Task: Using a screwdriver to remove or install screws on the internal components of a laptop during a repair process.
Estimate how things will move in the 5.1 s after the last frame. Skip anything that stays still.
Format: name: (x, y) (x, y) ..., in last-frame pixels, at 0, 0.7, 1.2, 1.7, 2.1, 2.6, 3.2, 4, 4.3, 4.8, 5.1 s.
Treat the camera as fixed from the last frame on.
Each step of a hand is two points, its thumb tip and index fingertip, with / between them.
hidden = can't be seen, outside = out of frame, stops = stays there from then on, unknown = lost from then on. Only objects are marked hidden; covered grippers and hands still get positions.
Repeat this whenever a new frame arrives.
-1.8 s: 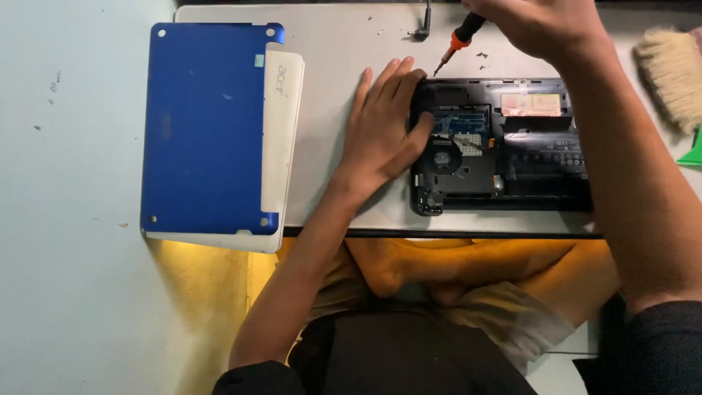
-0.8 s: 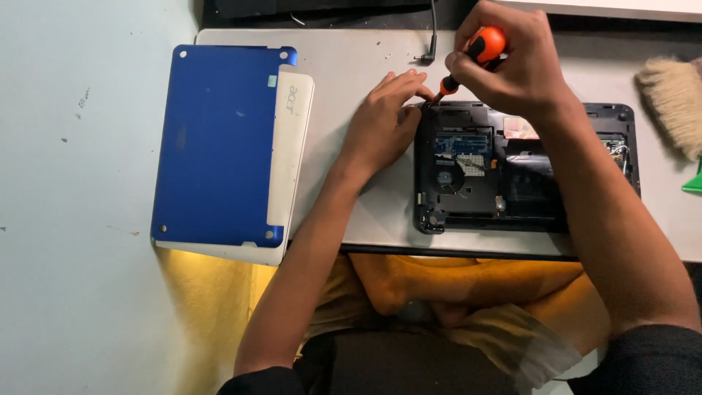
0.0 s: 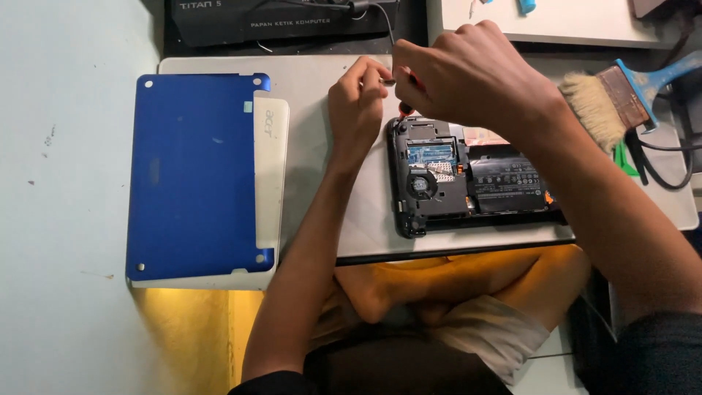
left hand: (377, 78)/(391, 84) (355, 48)/(391, 71) (358, 43)/(397, 82) (357, 46)/(398, 83) (357, 48)/(389, 88) (358, 43)/(401, 80) stops
right hand: (402, 73)/(416, 67) (404, 89)/(416, 78) (393, 76)/(415, 77) (383, 65)/(427, 91) (388, 63)/(461, 89) (397, 77)/(426, 69) (417, 86)/(419, 69) unknown

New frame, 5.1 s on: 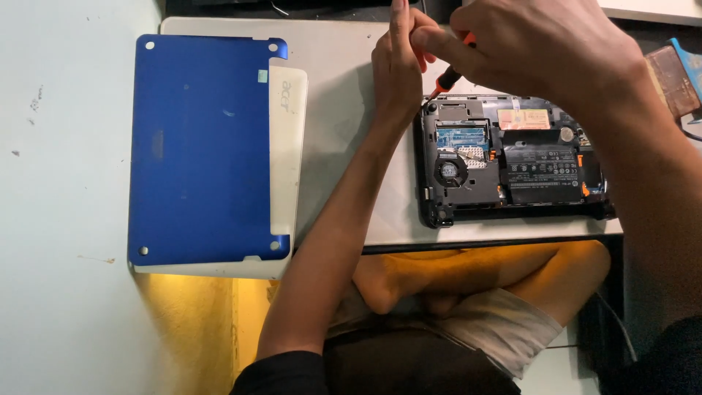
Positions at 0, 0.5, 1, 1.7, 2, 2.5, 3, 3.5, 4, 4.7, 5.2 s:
orange and black screwdriver: (457, 66) (452, 60) (445, 60) (456, 70) (453, 73) (456, 74) (554, 31) (532, 45) (532, 47) (537, 47) (546, 43)
left hand: (396, 2)/(435, 50) (398, 3)/(434, 52) (398, 1)/(435, 48) (399, 3)/(438, 52) (397, 7)/(437, 52) (397, 7)/(438, 53) (438, 20)/(445, 59) (459, 62)/(453, 68) (463, 43)/(464, 48) (473, 53)/(470, 55) (472, 50)/(466, 49)
right hand: (425, 26)/(490, 49) (438, 39)/(482, 52) (450, 43)/(462, 37) (453, 82)/(468, 67) (450, 90)/(475, 72) (442, 91)/(460, 77) (546, 30)/(548, 29) (525, 41)/(528, 42) (527, 43)/(529, 44) (533, 43)/(533, 44) (535, 46)/(539, 38)

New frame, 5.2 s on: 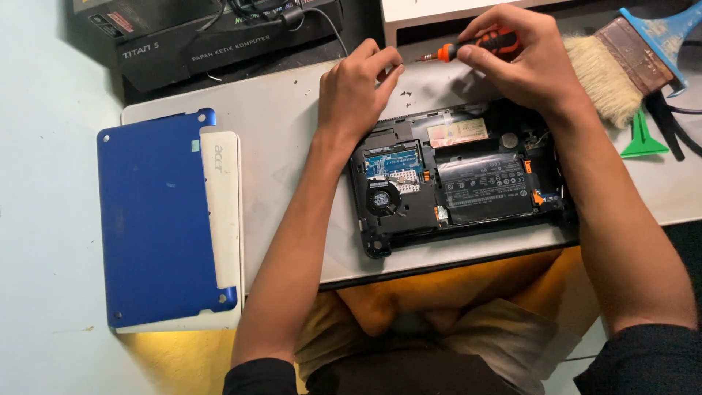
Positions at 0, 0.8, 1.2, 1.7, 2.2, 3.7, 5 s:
orange and black screwdriver: (468, 47) (463, 52) (473, 47) (604, 22) (585, 52) (583, 60) (563, 55)
black laptop with exposed internals: (460, 176) (460, 176) (460, 176) (474, 179) (452, 178) stops
left hand: (399, 69)/(391, 70) (405, 77)/(402, 75) (420, 81)/(417, 54) (508, 218)/(526, 122) (490, 141)/(485, 115) (453, 91)/(467, 85) (460, 100)/(469, 109)
right hand: (457, 53)/(461, 44) (457, 59)/(459, 46) (483, 54)/(485, 33) outside (588, 42)/(593, 41) (585, 63)/(587, 58) (553, 38)/(576, 25)

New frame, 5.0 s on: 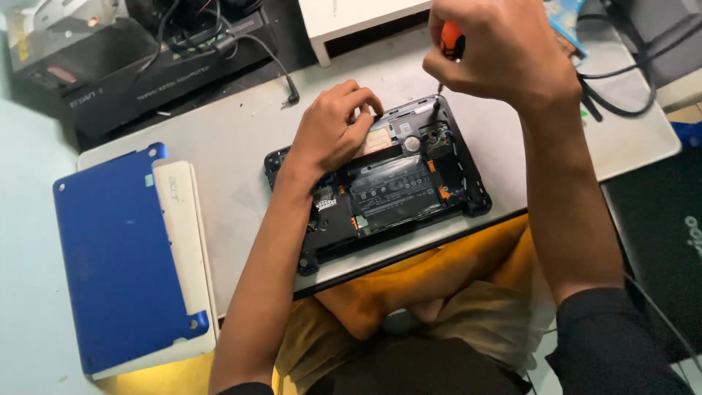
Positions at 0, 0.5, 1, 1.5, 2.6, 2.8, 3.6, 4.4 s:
orange and black screwdriver: (449, 57) (445, 73) (454, 67) (448, 61) stops
left hand: (366, 111)/(378, 118) (384, 109)/(379, 120) (450, 89)/(444, 73) (449, 82)/(450, 75) (455, 86)/(458, 68) (450, 88)/(460, 76) (452, 86)/(449, 85) (449, 88)/(436, 92)
right hand: (437, 43)/(453, 30) (431, 44)/(451, 42) (433, 31)/(490, 58) (415, 53)/(488, 61) (427, 58)/(490, 50) (429, 55)/(445, 25) (415, 62)/(445, 19) (430, 63)/(447, 41)

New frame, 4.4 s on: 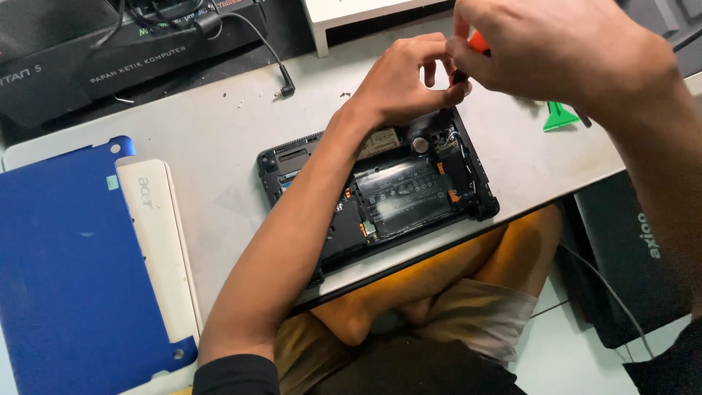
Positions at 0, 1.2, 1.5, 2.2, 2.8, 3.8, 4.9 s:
orange and black screwdriver: (466, 63) (467, 71) (471, 58) (476, 62) (465, 63) (419, 58) (416, 54)
left hand: (464, 89)/(450, 92) (473, 90)/(474, 71) (470, 85)/(461, 90) (428, 75)/(437, 100) (425, 77)/(432, 105) (324, 66)/(316, 84) (365, 97)/(360, 97)
right hand: (447, 62)/(464, 39) (469, 47)/(499, 42) (450, 65)/(478, 31) (465, 83)/(492, 57) (453, 80)/(479, 60) (417, 51)/(421, 58) (416, 40)/(423, 55)

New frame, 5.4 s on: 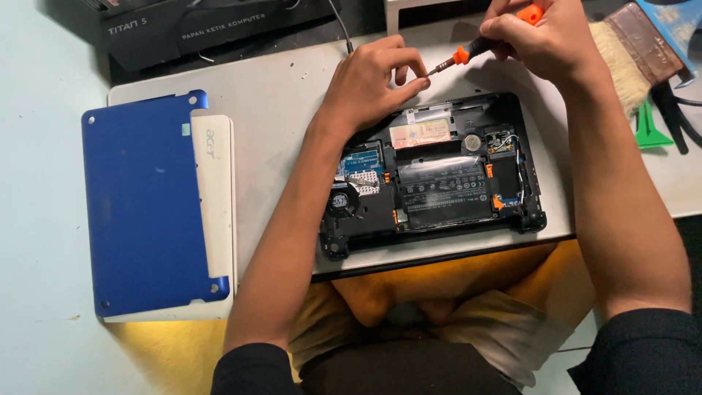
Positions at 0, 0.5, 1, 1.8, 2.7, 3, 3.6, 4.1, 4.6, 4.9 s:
orange and black screwdriver: (484, 43) (482, 44) (476, 46) hidden (632, 121) (631, 122) (583, 109) (594, 94) (559, 93) (535, 96)
black laptop with exposed internals: (429, 174) (429, 174) (429, 174) (429, 174) (433, 219) (444, 249) (403, 226) (396, 195) (395, 191) (392, 191)
left hand: (426, 81)/(418, 80) (420, 82)/(413, 80) (422, 84)/(407, 81) (436, 70)/(406, 82) (502, 239)/(507, 162) (466, 210)/(436, 159) (475, 249)/(424, 167) (484, 203)/(442, 103) (481, 181)/(489, 109) (474, 178)/(486, 103)
right hand: (485, 26)/(491, 36) (485, 29)/(490, 45) (474, 38)/(476, 37) (510, 27)/(516, 49) (661, 137)/(654, 115) (658, 137)/(657, 118) (612, 115)/(602, 104) (614, 72)/(610, 81) (556, 84)/(566, 84) (529, 88)/(537, 78)

